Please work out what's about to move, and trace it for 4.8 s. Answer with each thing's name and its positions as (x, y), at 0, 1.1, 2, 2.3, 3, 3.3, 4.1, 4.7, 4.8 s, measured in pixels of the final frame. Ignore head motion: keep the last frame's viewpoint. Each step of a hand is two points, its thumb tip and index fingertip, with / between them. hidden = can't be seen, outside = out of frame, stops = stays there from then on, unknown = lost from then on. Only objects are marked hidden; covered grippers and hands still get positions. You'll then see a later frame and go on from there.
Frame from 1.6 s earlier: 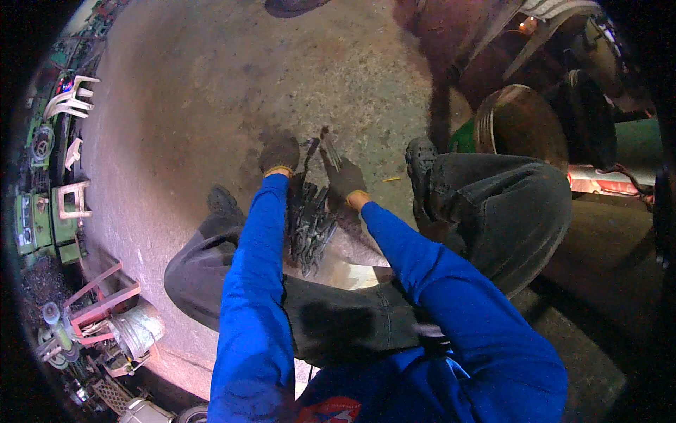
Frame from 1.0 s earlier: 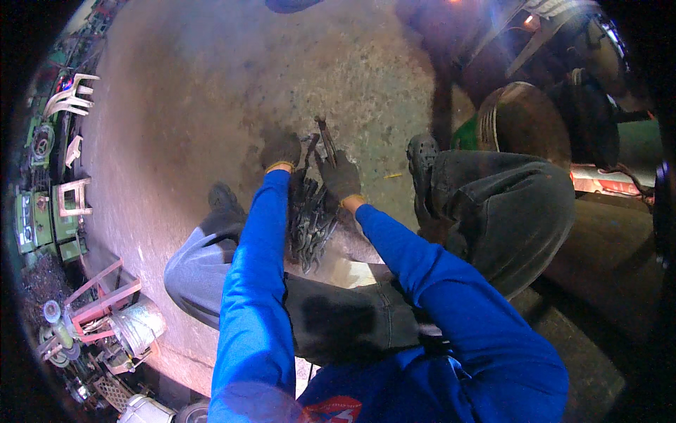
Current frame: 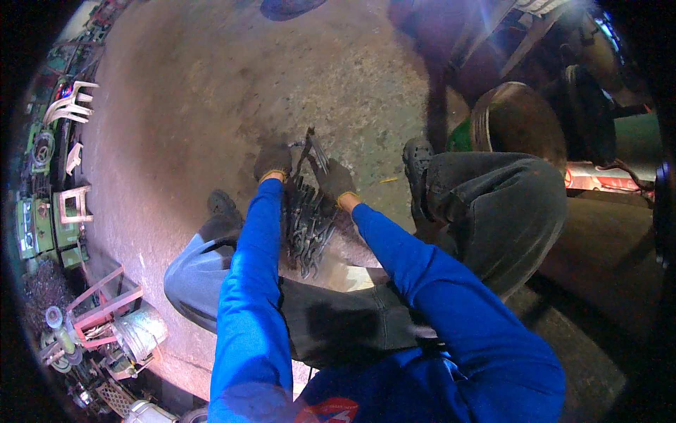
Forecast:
metal chipping hammer: (319, 154) (317, 155) (312, 155) (306, 152) (315, 153) (311, 164) (309, 149) (323, 167) (327, 161)
bent metal rod with socket end: (297, 145) (293, 145) (288, 147) (284, 151) (291, 155) (283, 159) (295, 158) stops
left hand: (281, 147)/(276, 146) (276, 157)/(271, 151) (276, 152)/(272, 152) (271, 148)/(266, 150) (278, 148)/(262, 140) (272, 151)/(258, 138) (283, 150)/(281, 135) stops
right hand: (314, 166)/(325, 166) (311, 165)/(321, 162) (311, 164)/(323, 165) (308, 166)/(318, 163) (316, 168)/(327, 165) (318, 174)/(328, 167) (308, 169)/(321, 167) (324, 176)/(338, 176) (322, 174)/(336, 174)

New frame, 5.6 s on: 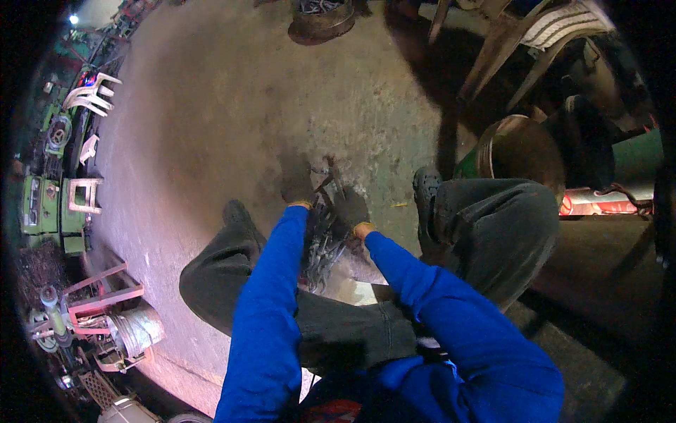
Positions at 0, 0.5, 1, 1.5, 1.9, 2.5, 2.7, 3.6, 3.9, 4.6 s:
metal chipping hammer: (337, 178) (336, 170) (331, 169) (329, 165) (321, 160) (331, 156) (338, 190) (355, 193) (343, 195) (355, 193)
left hand: (300, 175)/(301, 164) (299, 177)/(292, 164) (301, 180)/(301, 173) (306, 179)/(306, 176) (309, 184)/(308, 182) (310, 182)/(311, 179) (307, 182)/(308, 179) (300, 256)/(293, 244) (281, 258)/(275, 244) (288, 262)/(283, 257)
right hand: (330, 196)/(337, 194) (329, 190)/(338, 187) (330, 187)/(338, 183) (330, 184)/(336, 180) (323, 178)/(330, 176) (332, 180)/(340, 177) (336, 200)/(346, 198) (350, 206)/(349, 212) (335, 211)/(335, 218) (348, 209)/(350, 216)

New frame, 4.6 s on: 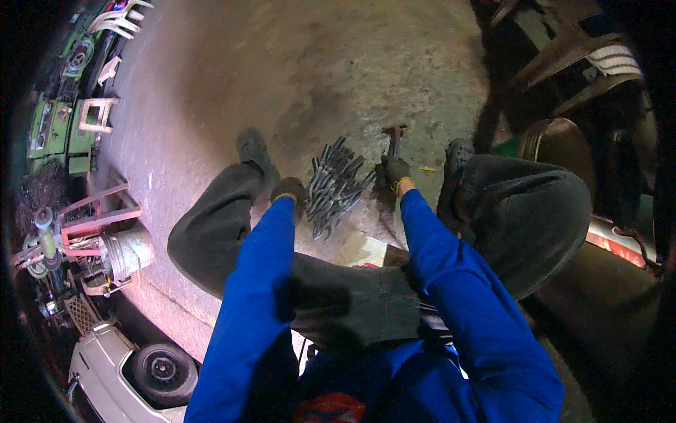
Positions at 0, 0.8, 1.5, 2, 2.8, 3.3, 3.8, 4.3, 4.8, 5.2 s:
metal chipping hammer: (394, 143) (404, 143) (397, 142) (398, 143) (400, 144) (400, 144) (401, 145) (400, 142) (398, 112) (389, 111)
bent metal rod with socket end: hidden hidden (305, 158) (319, 88) (324, 80) (325, 79) (347, 79) (364, 114) (357, 121) (357, 124)
left hand: (305, 195)/(300, 189) (317, 192)/(316, 185) (289, 159)/(292, 154) (236, 139)/(251, 142) (262, 125)/(266, 119) (262, 125)/(268, 117) (299, 104)/(299, 94) (354, 112)/(348, 106) (349, 119)/(342, 114) (348, 118)/(345, 115)
right hand: (382, 157)/(382, 165) (392, 156)/(391, 162) (388, 154)/(387, 160) (387, 157)/(385, 163) (390, 159)/(388, 165) (390, 160)/(388, 167) (392, 159)/(389, 166) (393, 156)/(398, 161) (389, 133)/(395, 138) (380, 132)/(388, 135)

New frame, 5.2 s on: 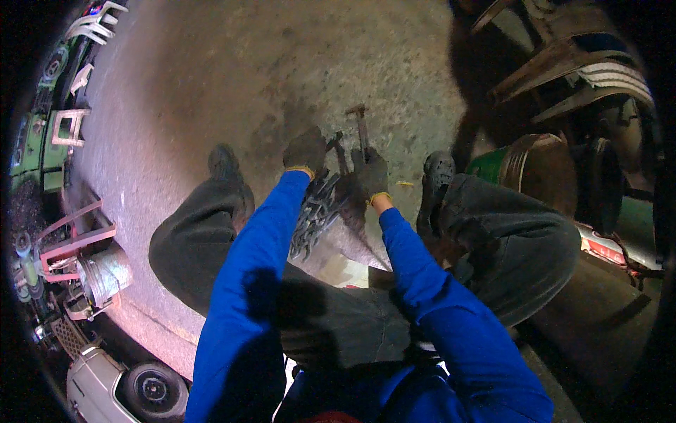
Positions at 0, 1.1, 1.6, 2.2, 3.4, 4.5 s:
metal chipping hammer: (361, 129) (375, 144) (391, 143) (376, 153) (372, 154) (377, 153)
left hand: (319, 138)/(315, 134) (297, 169)/(292, 166) (334, 196)/(326, 183) (317, 206)/(309, 195) (284, 233)/(278, 228) (305, 228)/(285, 216)
right hand: (353, 151)/(361, 153) (366, 166)/(373, 162) (376, 158)/(374, 163) (365, 166)/(364, 174) (363, 164)/(360, 172) (365, 168)/(365, 175)

